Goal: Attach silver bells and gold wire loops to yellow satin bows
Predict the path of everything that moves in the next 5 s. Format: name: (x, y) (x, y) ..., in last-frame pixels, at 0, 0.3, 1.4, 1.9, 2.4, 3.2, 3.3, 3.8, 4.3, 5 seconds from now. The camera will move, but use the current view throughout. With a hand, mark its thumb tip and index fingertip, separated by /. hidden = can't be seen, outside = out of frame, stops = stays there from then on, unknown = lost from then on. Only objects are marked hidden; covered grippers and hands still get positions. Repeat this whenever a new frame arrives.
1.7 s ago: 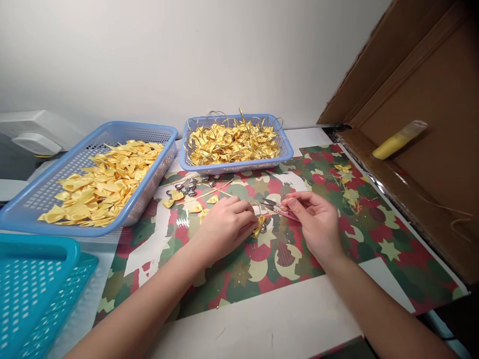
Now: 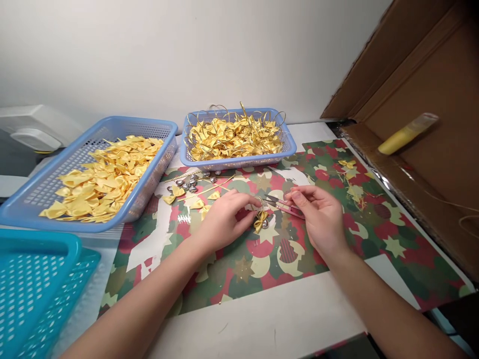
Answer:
yellow satin bow with silver bell and gold loop: (260, 220) (260, 220) (260, 220) (260, 220) (260, 220) (260, 220) (260, 220) (260, 220) (249, 225) (252, 228)
left hand: (253, 211)/(259, 210) (252, 211)/(256, 211) (259, 215)/(260, 216) (265, 216)/(261, 221) (262, 215)/(258, 216) (259, 185)/(263, 194) (255, 181)/(260, 189) (255, 186)/(260, 194) (255, 187)/(260, 194) (253, 182)/(258, 189)
right hand: (291, 190)/(290, 192) (292, 191)/(291, 192) (301, 185)/(300, 186) (300, 185)/(300, 186) (302, 184)/(301, 185) (265, 176)/(264, 173) (269, 180)/(269, 181) (254, 208)/(254, 210) (258, 209)/(258, 214) (261, 212)/(262, 219)

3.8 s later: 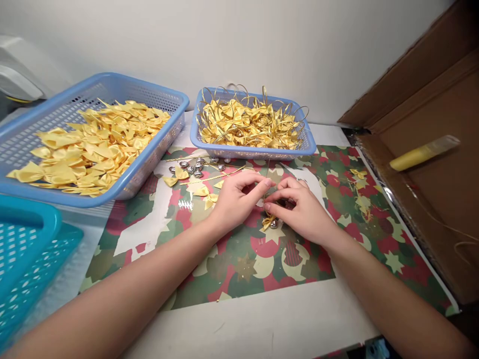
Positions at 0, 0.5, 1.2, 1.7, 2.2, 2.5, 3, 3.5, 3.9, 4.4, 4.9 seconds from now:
pink thread snips: hidden hidden hidden hidden hidden hidden hidden hidden hidden (283, 201) (304, 203)
piece of thin gold wire: (267, 189) (270, 188) (268, 179) (268, 176) (265, 182) (263, 182) (262, 182) (261, 182) (258, 183) (263, 186) (263, 186)
left hand: (272, 181)/(274, 190) (273, 182)/(276, 191) (271, 176)/(274, 185) (272, 177)/(274, 186) (266, 169)/(270, 177) (263, 166)/(269, 171) (263, 163)/(268, 170) (264, 164)/(269, 171) (259, 155)/(262, 166) (267, 165)/(263, 177) (261, 162)/(260, 172)
right hand: (264, 205)/(263, 206) (266, 206)/(265, 210) (270, 209)/(270, 217) (270, 212)/(271, 219) (269, 215)/(272, 221) (270, 216)/(273, 223) (276, 220)/(270, 223) (272, 217)/(271, 223) (272, 216)/(271, 223) (288, 205)/(286, 200) (307, 206)/(310, 211)

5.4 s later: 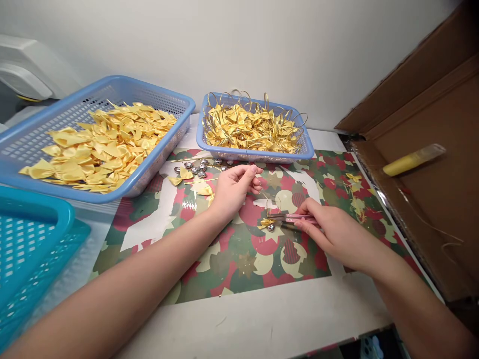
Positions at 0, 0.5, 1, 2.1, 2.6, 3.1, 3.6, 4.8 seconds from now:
yellow satin bow with silver bell and gold loop: (267, 224) (267, 224) (267, 218) (288, 204) (288, 205) (291, 206) (289, 205) (294, 212)
pink thread snips: (289, 217) (314, 197) (323, 195) stops
left hand: (263, 164)/(262, 174) (261, 164)/(262, 177) (258, 198)/(247, 209) (297, 205)/(281, 208) (287, 211)/(284, 218) (288, 211)/(281, 221) (289, 207)/(281, 215) (284, 238)/(284, 253)
right hand: (296, 216)/(305, 225) (314, 199)/(316, 202) (276, 207)/(273, 215) (293, 214)/(297, 217) (298, 211)/(296, 219) (302, 208)/(304, 225) (296, 211)/(299, 218) (302, 205)/(304, 222)

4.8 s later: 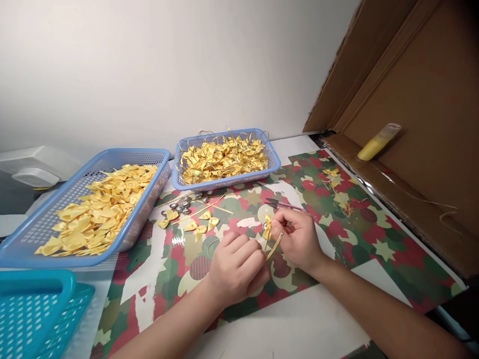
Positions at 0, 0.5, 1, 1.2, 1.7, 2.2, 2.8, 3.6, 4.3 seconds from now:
yellow satin bow with silver bell and gold loop: (268, 227) (261, 227) (260, 228) (265, 230) (240, 206) hidden hidden hidden hidden
piece of thin gold wire: hidden hidden hidden hidden (225, 257) (225, 257) (225, 257) (228, 244) (244, 234)
left hand: (260, 256)/(262, 271) (251, 229)/(243, 236) (258, 233)/(255, 243) (260, 237)/(258, 246) (236, 208)/(234, 221) (194, 135)/(197, 140) (217, 256)/(218, 253) (231, 235)/(229, 258) (237, 226)/(234, 246)
right hand: (271, 220)/(278, 235) (268, 224)/(274, 238) (272, 231)/(272, 234) (271, 234)/(268, 240) (269, 213)/(268, 213) (271, 216)/(268, 218) (250, 240)/(249, 240) (236, 228)/(242, 234) (253, 229)/(255, 239)

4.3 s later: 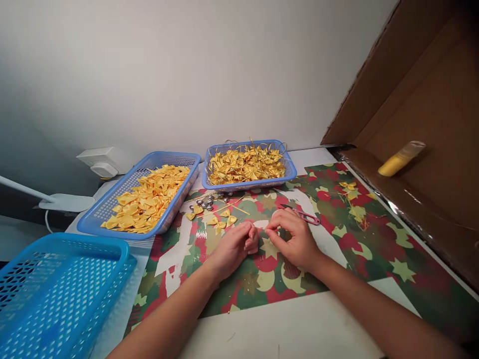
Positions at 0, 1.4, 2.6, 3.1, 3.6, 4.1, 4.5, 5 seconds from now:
piece of thin gold wire: (261, 229) (261, 241) (265, 241) (263, 240) (263, 244) stops
left hand: (255, 223)/(250, 240) (261, 241)/(266, 257) (265, 244)/(265, 250) (261, 236)/(261, 246) (259, 242)/(257, 256) (259, 243)/(253, 256) stops
right hand: (268, 228)/(270, 237) (269, 231)/(262, 232) (267, 237)/(264, 236) (263, 240)/(270, 245) (265, 239)/(269, 244) (265, 239)/(268, 245) (262, 249)/(269, 249) (262, 245)/(270, 250)

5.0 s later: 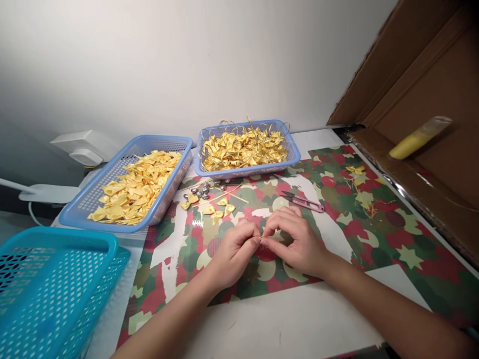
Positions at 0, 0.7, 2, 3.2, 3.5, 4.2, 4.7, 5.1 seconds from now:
left hand: (258, 235)/(251, 250) (250, 226)/(248, 244) (249, 224)/(247, 243) (250, 224)/(249, 240) (248, 223)/(245, 239) (249, 223)/(248, 240) (247, 222)/(245, 239) (243, 219)/(240, 237)
right hand: (262, 236)/(270, 241) (261, 248)/(266, 237) (263, 237)/(258, 232) (264, 241)/(265, 245) (266, 242)/(268, 245) (261, 242)/(262, 240) (255, 243)/(261, 247) (250, 250)/(261, 252)

